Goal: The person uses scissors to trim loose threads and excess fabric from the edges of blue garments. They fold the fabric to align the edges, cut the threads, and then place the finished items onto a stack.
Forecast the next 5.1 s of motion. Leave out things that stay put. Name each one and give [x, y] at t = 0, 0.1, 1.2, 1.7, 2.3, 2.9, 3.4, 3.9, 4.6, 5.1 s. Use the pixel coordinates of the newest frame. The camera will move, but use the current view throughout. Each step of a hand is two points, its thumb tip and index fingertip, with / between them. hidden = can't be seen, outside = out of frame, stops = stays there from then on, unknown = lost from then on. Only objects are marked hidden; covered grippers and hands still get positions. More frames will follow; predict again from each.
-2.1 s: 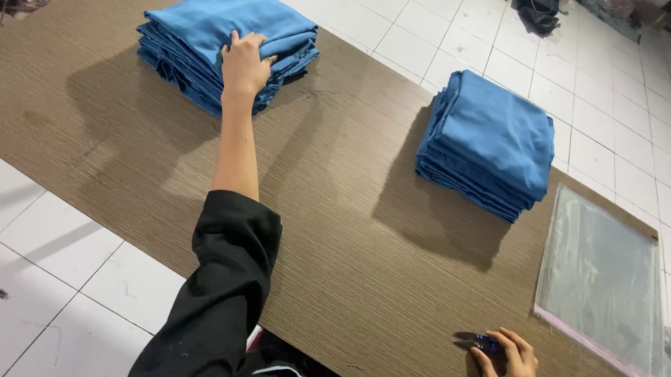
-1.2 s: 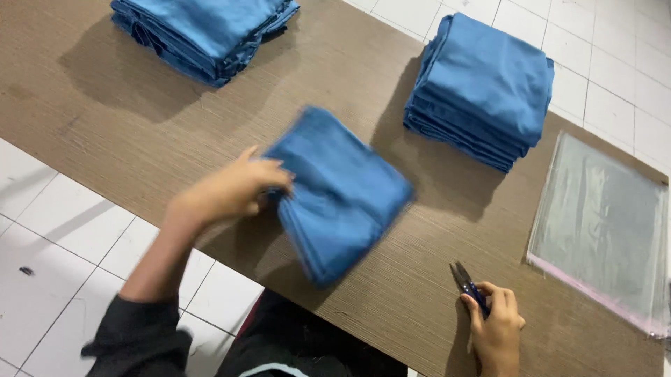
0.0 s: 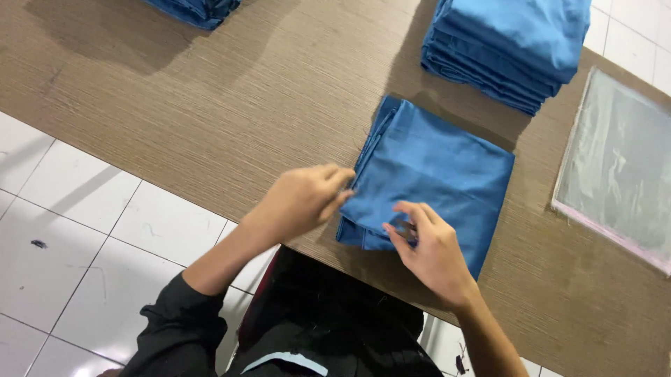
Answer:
blue garment: [432, 180] [430, 177] [430, 190] [489, 212] [494, 216] [510, 251] [491, 243] stops
small dark blue thread snips: [407, 229] [404, 214] [465, 125] outside [572, 254] [598, 233] [404, 205] [399, 212] [378, 218] [448, 200]
left hand: [347, 197]/[350, 177] [344, 182]/[346, 167] [428, 248]/[440, 235] [404, 217]/[412, 176] [393, 225]/[402, 176] [390, 287]/[390, 252] [349, 228]/[349, 213] [354, 214]/[350, 213] [347, 204]/[347, 212] [372, 236]/[353, 176]
right hand: [387, 228]/[394, 214] [389, 207]/[390, 192] [427, 164]/[455, 121] [625, 211]/[658, 176] [571, 247]/[579, 249] [576, 221]/[582, 224] [388, 189]/[396, 198] [381, 206]/[392, 199] [369, 224]/[389, 219] [438, 198]/[447, 189]

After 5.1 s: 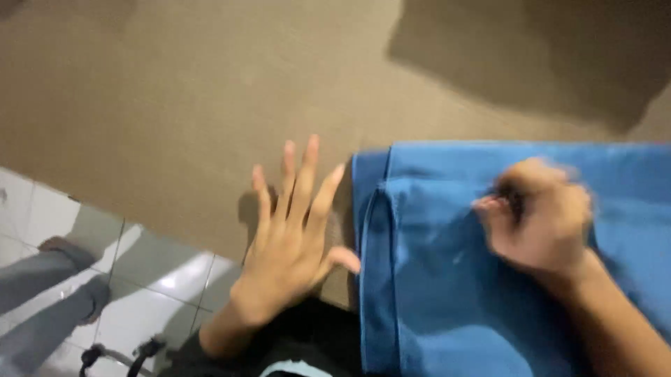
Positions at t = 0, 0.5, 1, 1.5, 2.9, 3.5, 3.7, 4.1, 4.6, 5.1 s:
blue garment: [582, 278] [582, 278] [582, 278] [582, 278] [590, 281] [589, 277] [592, 281] [589, 283] [588, 304] [592, 301]
small dark blue thread snips: [510, 201] [468, 191] [457, 197] [496, 192] [436, 186] [422, 183] [425, 182] [428, 176] stops
left hand: [371, 268]/[338, 166] [377, 244]/[345, 159] [360, 244]/[339, 178] [386, 223]/[403, 189] [392, 167]/[386, 162] [398, 160]/[396, 158] [397, 157]/[393, 155] [399, 154]/[396, 151] [401, 155]/[396, 151] [400, 144]/[395, 142]
right hand: [491, 201]/[512, 174] [455, 202]/[467, 176] [437, 204]/[458, 179] [450, 216]/[458, 174] [430, 195]/[423, 201] [426, 179]/[428, 205] [429, 181]/[431, 207] stops

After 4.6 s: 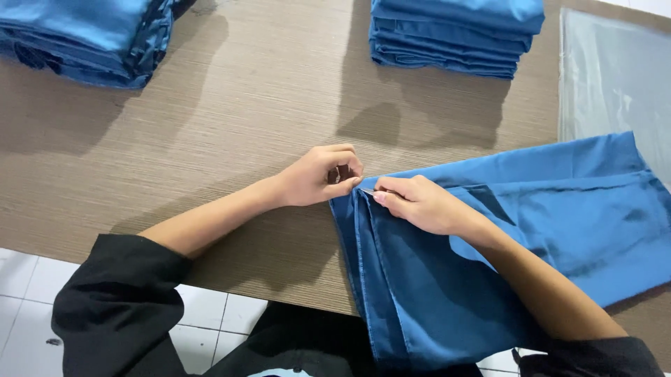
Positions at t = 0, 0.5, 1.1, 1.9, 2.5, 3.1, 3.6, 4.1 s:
small dark blue thread snips: [382, 194] [382, 191] [388, 172] [378, 194] [374, 190] [380, 188] stops
left hand: [359, 180]/[356, 179] [357, 175]/[354, 175] [309, 124]/[307, 100] [356, 183]/[347, 180] [360, 180]/[352, 177] [324, 204]/[328, 188] [335, 210]/[331, 206] [335, 196]/[329, 193]
right hand: [381, 194]/[386, 209] [381, 192]/[388, 208] [392, 173]/[383, 188] [378, 193]/[380, 205] [378, 194]/[378, 205] [383, 190]/[380, 201] stops

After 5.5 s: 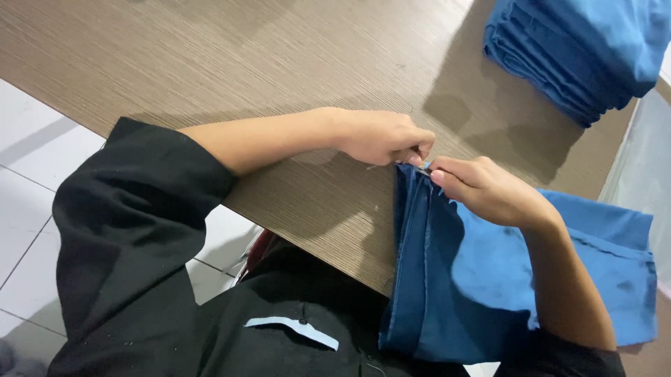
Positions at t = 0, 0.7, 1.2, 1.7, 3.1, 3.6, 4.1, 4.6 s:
blue garment: [519, 272] [532, 273] [537, 274] [541, 273] [544, 273] stops
small dark blue thread snips: [432, 173] [425, 171] [424, 167] [426, 167] [411, 244] [448, 232] [445, 250] [469, 246]
left hand: [420, 165]/[417, 157] [420, 165]/[416, 157] [420, 165]/[414, 156] [418, 164]/[413, 156] [391, 153]/[407, 162] [412, 175]/[426, 167] [413, 199]/[416, 190] [416, 206]/[414, 196]
right hand: [442, 174]/[443, 189] [435, 170]/[422, 175] [429, 167]/[418, 176] [431, 168]/[416, 177] [413, 239]/[412, 227] [434, 234]/[444, 220] [435, 239]/[443, 238] [460, 228]/[474, 237]

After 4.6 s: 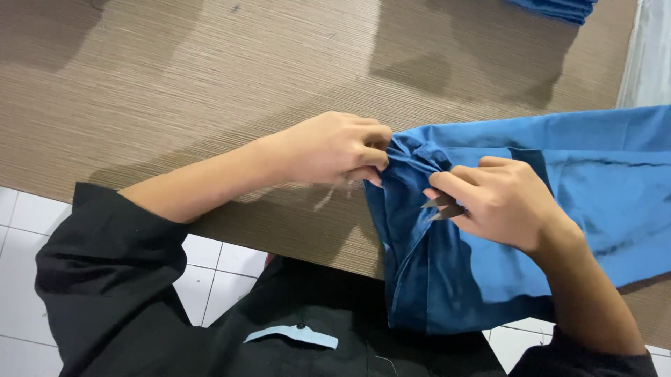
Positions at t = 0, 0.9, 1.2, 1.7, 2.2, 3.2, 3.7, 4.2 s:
small dark blue thread snips: [447, 206] [449, 200] [435, 186] [423, 184] [431, 184] [421, 237] [453, 220] [468, 210]
left hand: [380, 180]/[376, 169] [405, 177]/[395, 170] [409, 173]/[394, 171] [399, 172]/[399, 166] [361, 100]/[369, 97] [376, 203]/[379, 179] [385, 191]/[377, 189] [395, 203]/[395, 196]
right hand: [432, 190]/[450, 196] [444, 219]/[431, 186] [434, 205]/[431, 179] [435, 191]/[430, 182] [435, 194]/[440, 190] [403, 224]/[416, 218] [443, 211]/[434, 208] [470, 218]/[467, 206]

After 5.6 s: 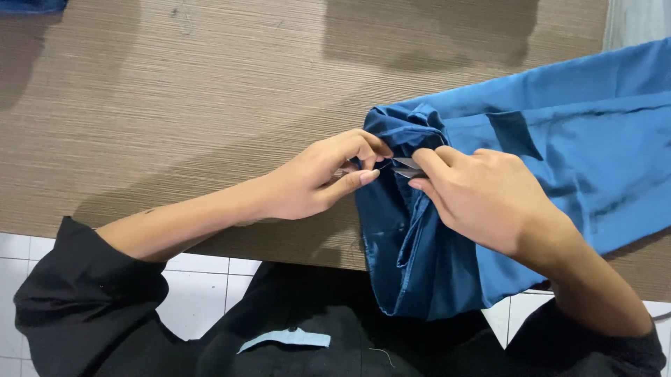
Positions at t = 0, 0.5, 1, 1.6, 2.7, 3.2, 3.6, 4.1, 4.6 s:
small dark blue thread snips: [414, 168] [399, 165] [400, 166] [399, 257] [374, 235] [370, 237] [376, 229] [397, 197] [361, 130]
left hand: [371, 173]/[368, 175] [369, 183]/[367, 184] [363, 193]/[361, 197] [357, 264]/[347, 232] [350, 239]/[346, 239] [348, 240]/[345, 239] [253, 223]/[265, 231] [285, 151]/[296, 111] [335, 138]/[338, 130]
right hand: [415, 180]/[433, 173] [402, 174]/[420, 174] [403, 179]/[419, 174] [424, 252]/[377, 227] [375, 246]/[396, 238] [370, 246]/[393, 236] [376, 247]/[390, 229] [378, 195]/[379, 185] [365, 134]/[352, 117]

